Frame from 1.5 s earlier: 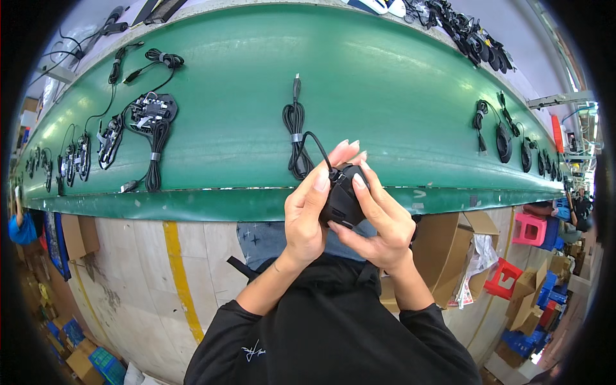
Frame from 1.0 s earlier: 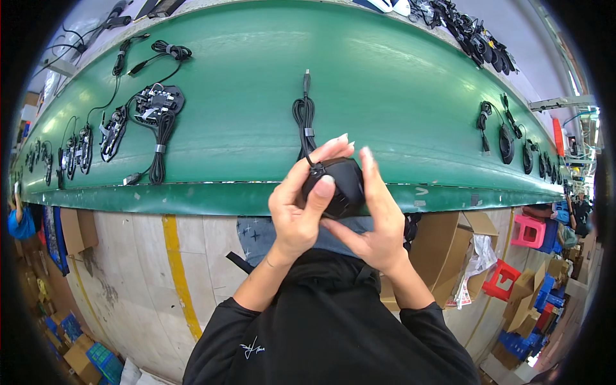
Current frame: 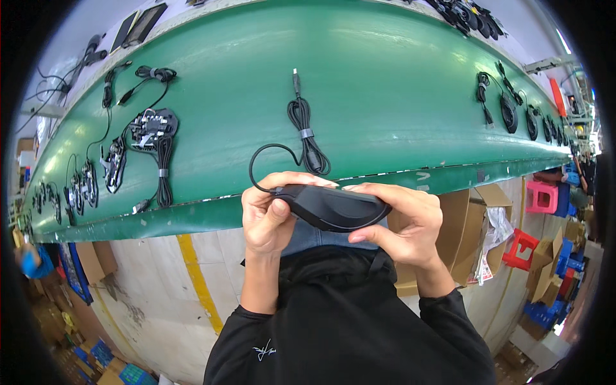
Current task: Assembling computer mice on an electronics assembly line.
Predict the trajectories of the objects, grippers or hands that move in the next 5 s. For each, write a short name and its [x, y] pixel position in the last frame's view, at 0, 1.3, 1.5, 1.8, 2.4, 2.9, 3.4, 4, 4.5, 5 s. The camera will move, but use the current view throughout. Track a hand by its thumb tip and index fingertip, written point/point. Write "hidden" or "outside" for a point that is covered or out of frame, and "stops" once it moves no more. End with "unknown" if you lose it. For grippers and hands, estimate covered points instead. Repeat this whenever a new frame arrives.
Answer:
black wired mouse: [332, 207] [313, 166] [311, 167] [303, 170] [300, 164] [293, 169] [285, 164] [278, 164] [256, 184] [249, 205]
left hand: [286, 210]/[313, 176] [277, 176]/[263, 140] [267, 174]/[262, 145] [262, 173]/[258, 144] [253, 151]/[256, 134] [244, 163]/[247, 142] [257, 160]/[249, 140] [263, 161]/[251, 142] [219, 186]/[222, 158] [189, 206]/[206, 150]
right hand: [350, 234]/[362, 188] [329, 188]/[342, 141] [325, 190]/[333, 144] [322, 183]/[335, 141] [312, 176]/[327, 141] [313, 179]/[321, 142] [313, 175]/[320, 139] [303, 171]/[310, 143] [268, 210]/[291, 140] [264, 241]/[280, 163]

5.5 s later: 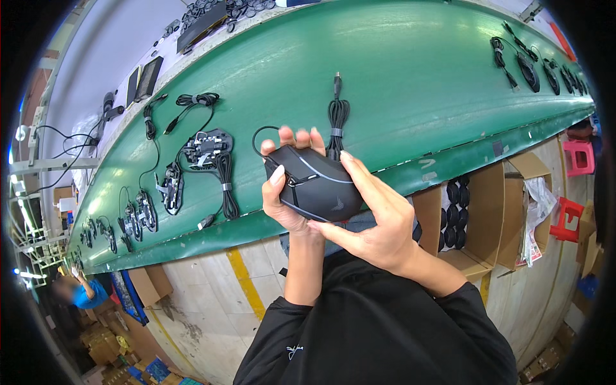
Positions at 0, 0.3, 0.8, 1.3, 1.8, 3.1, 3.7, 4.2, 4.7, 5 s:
black wired mouse: [316, 185] [321, 181] [329, 194] [335, 198] [340, 184] [452, 74] stops
wired mouse base with circuit board: [208, 150] [208, 150] [208, 150] [208, 150] [208, 150] [212, 150] [305, 137] [264, 194] [253, 198] [251, 203]
left hand: [274, 175]/[266, 142] [278, 170]/[290, 141] [263, 182]/[292, 168] [266, 233]/[294, 189] [276, 208]/[290, 151] [247, 201]/[225, 193] [192, 89]/[183, 80] [254, 173]/[270, 147] [248, 181]/[252, 150] [270, 193]/[250, 154]
right hand: [323, 224]/[347, 155] [335, 204]/[348, 156] [341, 217]/[350, 172] [350, 224]/[347, 186] [352, 213]/[359, 159] [221, 160]/[223, 135] [305, 128]/[319, 123] [292, 178]/[296, 160] [279, 209]/[275, 176] [288, 185]/[284, 171]

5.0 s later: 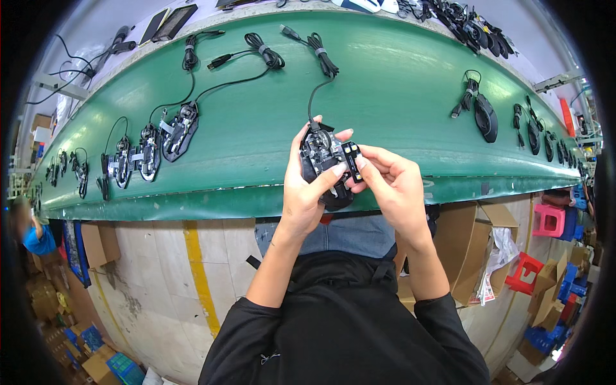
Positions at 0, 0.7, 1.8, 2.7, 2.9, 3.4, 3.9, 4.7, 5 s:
wired mouse base with circuit board: [325, 167] [308, 170] [289, 173] [268, 165] [274, 167] [341, 186] [225, 151] [300, 156] [320, 164]
black mouse top shell: hidden hidden hidden hidden hidden hidden [392, 243] [447, 256] [395, 136]
left hand: [344, 163]/[319, 119] [292, 148]/[315, 118] [280, 148]/[300, 116] [295, 177]/[285, 120] [295, 181]/[282, 122] [306, 185]/[300, 124] [221, 151]/[205, 98] [270, 161]/[259, 111] [309, 164]/[299, 119]
right hand: [359, 161]/[351, 147] [330, 184]/[333, 168] [317, 179]/[321, 170] [284, 204]/[299, 148] [285, 200]/[304, 148] [375, 209]/[381, 203] [389, 243]/[392, 244] [448, 261]/[454, 226] [409, 115]/[420, 128]

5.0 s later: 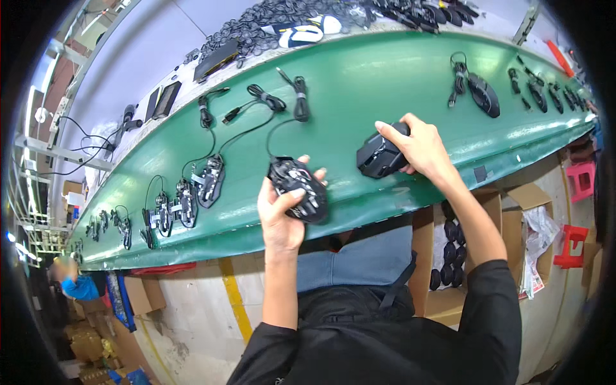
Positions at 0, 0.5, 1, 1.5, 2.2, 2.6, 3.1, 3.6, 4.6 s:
wired mouse base with circuit board: [298, 190] [290, 196] [286, 201] [280, 205] [287, 217] [275, 223] [265, 221] [269, 224] [260, 221]
black mouse top shell: [384, 151] [382, 150] [288, 196] [280, 200] [288, 213] [275, 220] [266, 219] [269, 222] [259, 224]
left hand: [304, 195]/[292, 160] [263, 178]/[287, 155] [262, 189]/[283, 159] [248, 197]/[274, 163] [262, 203]/[282, 171] [273, 219]/[270, 186] [255, 218]/[263, 191] [282, 226]/[264, 198] [221, 226]/[246, 204]
right hand: [387, 127]/[407, 136] [387, 180]/[375, 135] [298, 219]/[291, 178] [304, 229]/[289, 192] [312, 238]/[292, 210] [306, 242]/[286, 226] [287, 251]/[282, 187] [277, 229]/[273, 196] [287, 248]/[285, 206]

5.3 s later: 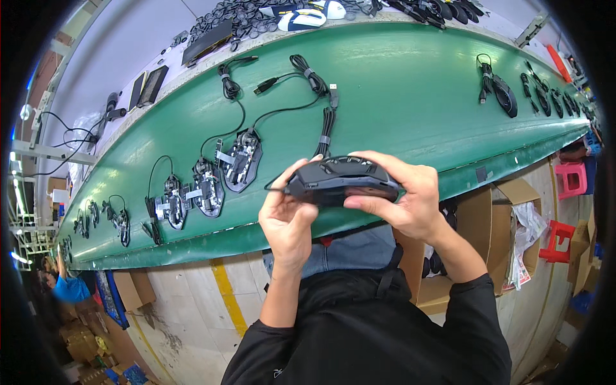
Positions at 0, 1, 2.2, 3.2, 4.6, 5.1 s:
wired mouse base with circuit board: [342, 186] [328, 191] [331, 213] [434, 90] stops
wired mouse base with circuit board: [242, 160] [242, 160] [242, 160] [247, 157] [266, 204] [264, 202]
wired mouse base with circuit board: [208, 187] [208, 187] [208, 187] [172, 180] [158, 185] [158, 185]
black mouse top shell: [342, 179] [329, 186] [331, 216] [435, 89] stops
left hand: [296, 198]/[300, 163] [302, 202]/[282, 176] [270, 217]/[288, 184] [189, 189]/[181, 176] [280, 201]/[247, 158] [275, 206]/[252, 159]
right hand: [350, 205]/[356, 156] [355, 201]/[356, 163] [341, 248]/[357, 183] [245, 169]/[259, 113] [295, 199]/[298, 187] [283, 214]/[287, 203]

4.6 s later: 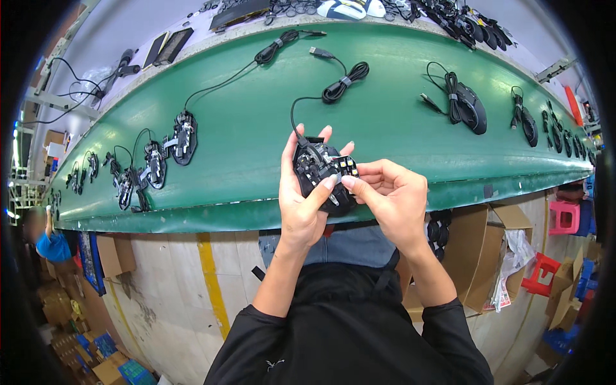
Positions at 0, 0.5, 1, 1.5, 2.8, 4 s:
wired mouse base with circuit board: [323, 177] [315, 175] [311, 175] [298, 180] [278, 192] [303, 198]
black mouse top shell: hidden hidden hidden hidden [441, 240] [319, 190]
left hand: [338, 177]/[302, 127] [328, 182]/[306, 129] [317, 187]/[309, 130] [320, 186]/[303, 136] [269, 189]/[252, 149] [306, 171]/[311, 143]
right hand: [350, 178]/[353, 167] [334, 191]/[339, 181] [331, 198]/[334, 186] [318, 209]/[326, 168] [452, 237]/[445, 230] [324, 217]/[327, 163]

